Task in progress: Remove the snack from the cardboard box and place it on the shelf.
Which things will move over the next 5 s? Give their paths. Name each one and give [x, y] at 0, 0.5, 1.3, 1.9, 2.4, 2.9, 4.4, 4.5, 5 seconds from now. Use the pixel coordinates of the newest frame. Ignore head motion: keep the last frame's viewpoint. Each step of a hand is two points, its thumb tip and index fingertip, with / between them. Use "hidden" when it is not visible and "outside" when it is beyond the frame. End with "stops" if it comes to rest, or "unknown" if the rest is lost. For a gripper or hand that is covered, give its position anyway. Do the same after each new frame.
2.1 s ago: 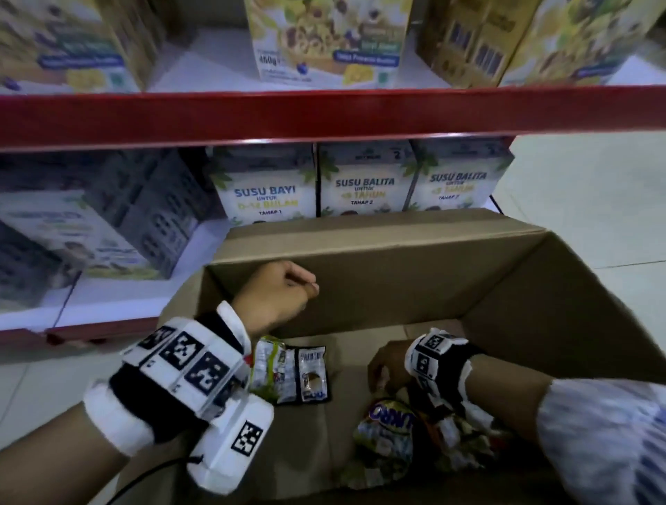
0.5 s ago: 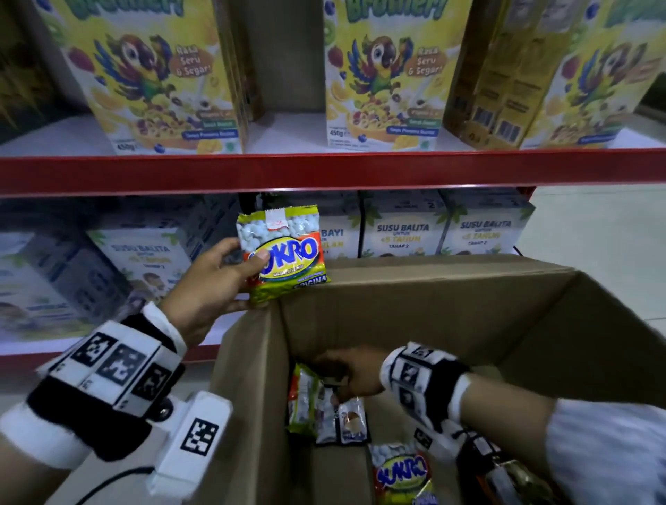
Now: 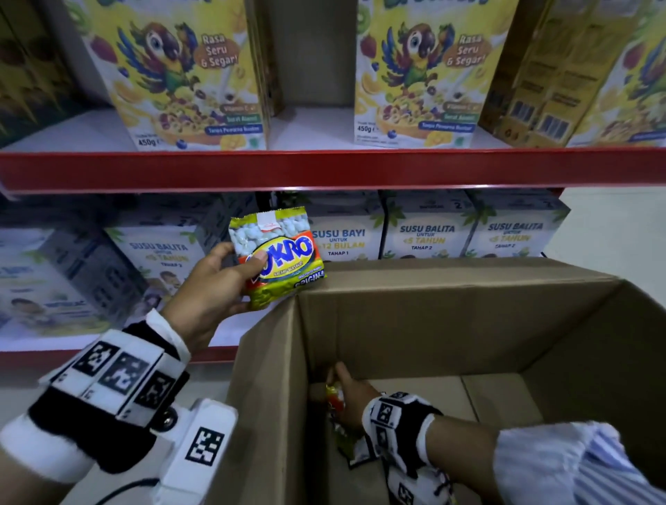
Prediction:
yellow Sukro snack packet: [278, 256] [323, 246] [293, 256] [262, 261] [322, 263] [353, 257] [380, 235] [376, 235] [402, 225]
yellow Sukro snack packet: [337, 411] [451, 288] [354, 271] [325, 273] [386, 294] [414, 241] [433, 228] [432, 228] [441, 239]
black TicTac snack packet: [362, 451] [362, 451] [362, 451] [368, 442] [579, 235] [509, 317] [528, 249] [528, 246] [499, 250]
left hand: [265, 248]/[263, 243] [300, 229]/[300, 226] [332, 275]/[302, 241] [302, 278]/[267, 242] [362, 273]/[331, 245] [389, 262]/[371, 242] [432, 260]/[388, 213] [427, 260]/[385, 215] [436, 244]/[396, 214]
right hand: [330, 401]/[328, 379] [469, 266]/[438, 250] [396, 303]/[384, 333] [378, 427]/[374, 402] [543, 256]/[577, 253] [493, 345]/[496, 318] [540, 253]/[533, 214] [539, 249]/[537, 213] [515, 244]/[511, 221]

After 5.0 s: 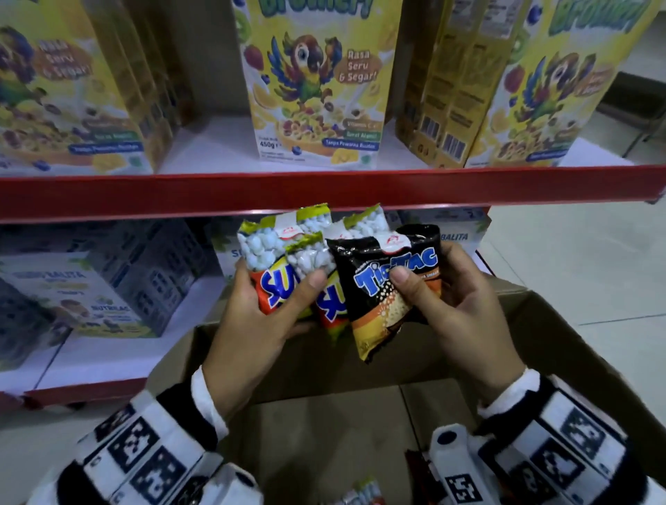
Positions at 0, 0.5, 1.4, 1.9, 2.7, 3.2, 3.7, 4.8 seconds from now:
yellow Sukro snack packet: [271, 267] outside hidden hidden hidden hidden hidden hidden
yellow Sukro snack packet: [323, 276] outside hidden hidden hidden hidden hidden hidden
black TicTac snack packet: [387, 283] outside hidden hidden hidden hidden hidden hidden

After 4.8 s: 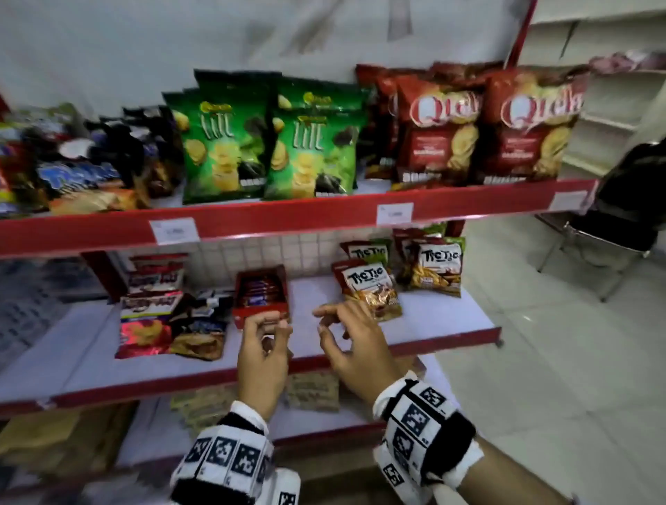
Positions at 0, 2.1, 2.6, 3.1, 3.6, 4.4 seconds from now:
yellow Sukro snack packet: hidden outside outside outside [323, 491] [293, 478]
left hand: [285, 324]/[283, 319] [313, 490]/[316, 489] outside outside/[326, 499] [317, 493]/[316, 484] [291, 483]/[292, 467]
right hand: [324, 331]/[315, 319] outside outside/[342, 499] [341, 497]/[340, 498] outside [349, 502]/[354, 493]

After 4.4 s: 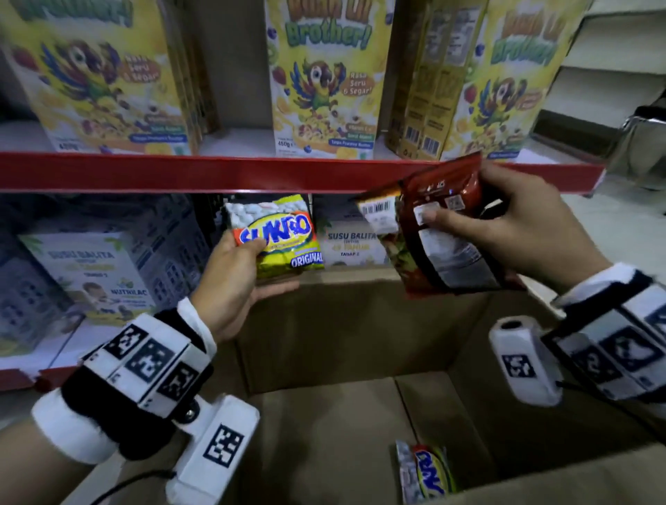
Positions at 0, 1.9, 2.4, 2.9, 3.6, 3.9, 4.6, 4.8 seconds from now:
yellow Sukro snack packet: [275, 236] [253, 245] [243, 262] [237, 257] [238, 228] [238, 223] [264, 229] [267, 229]
red Qtela chips bag: [437, 229] [314, 273] [302, 279] [295, 276] [308, 249] [312, 234] [318, 234] [331, 229]
yellow Sukro snack packet: [425, 472] [425, 472] [413, 455] [406, 444] [444, 232] [411, 229] [405, 246] [417, 235]
left hand: [268, 238]/[274, 219] [300, 260]/[300, 240] [286, 270]/[286, 257] [284, 268]/[283, 253] [292, 236]/[293, 221] [290, 221]/[291, 205] [318, 254]/[307, 225] [322, 272]/[304, 223]
right hand: [424, 210]/[437, 193] [399, 362]/[388, 353] unknown

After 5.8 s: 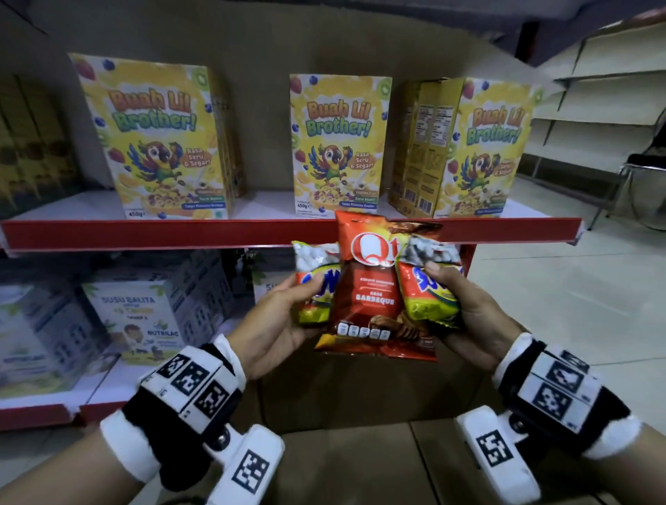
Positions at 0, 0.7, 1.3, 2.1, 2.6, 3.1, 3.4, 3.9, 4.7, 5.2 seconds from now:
yellow Sukro snack packet: [317, 281] [320, 241] outside hidden hidden hidden hidden hidden hidden hidden
red Qtela chips bag: [377, 288] [362, 252] [415, 17] hidden hidden hidden hidden hidden hidden hidden
yellow Sukro snack packet: [429, 281] [409, 239] [496, 17] hidden hidden hidden hidden hidden hidden hidden
left hand: [327, 279]/[335, 267] [359, 266]/[344, 244] outside/[390, 54] unknown
right hand: [424, 269]/[401, 268] [403, 234]/[407, 233] outside/[480, 31] unknown

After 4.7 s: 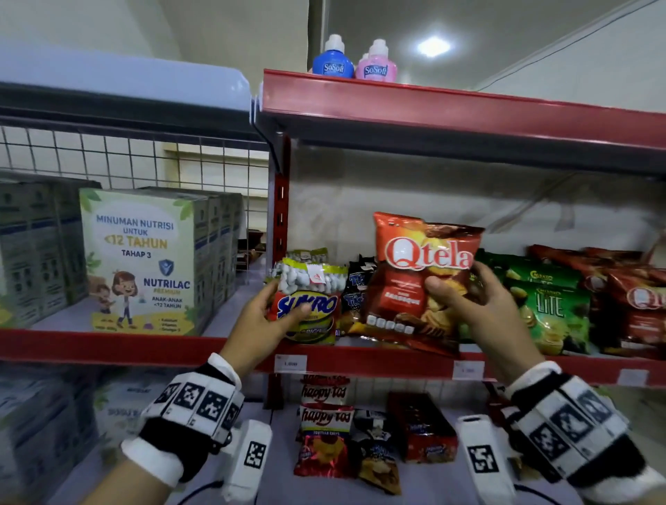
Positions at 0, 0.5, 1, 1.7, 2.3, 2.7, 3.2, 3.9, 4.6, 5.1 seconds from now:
yellow Sukro snack packet: [308, 303] [301, 307] [292, 316] [267, 313] stops
red Qtela chips bag: [418, 283] [623, 272] [636, 287] outside outside outside outside outside outside outside
left hand: [312, 307]/[299, 279] [306, 306]/[275, 291] [307, 325]/[264, 300] [457, 302]/[420, 273] outside outside [630, 353]/outside [648, 354]/[660, 307] outside [656, 363]/[657, 312]
right hand: [436, 285]/[448, 255] [647, 267]/outside [653, 282]/outside outside outside outside outside outside outside [665, 331]/outside

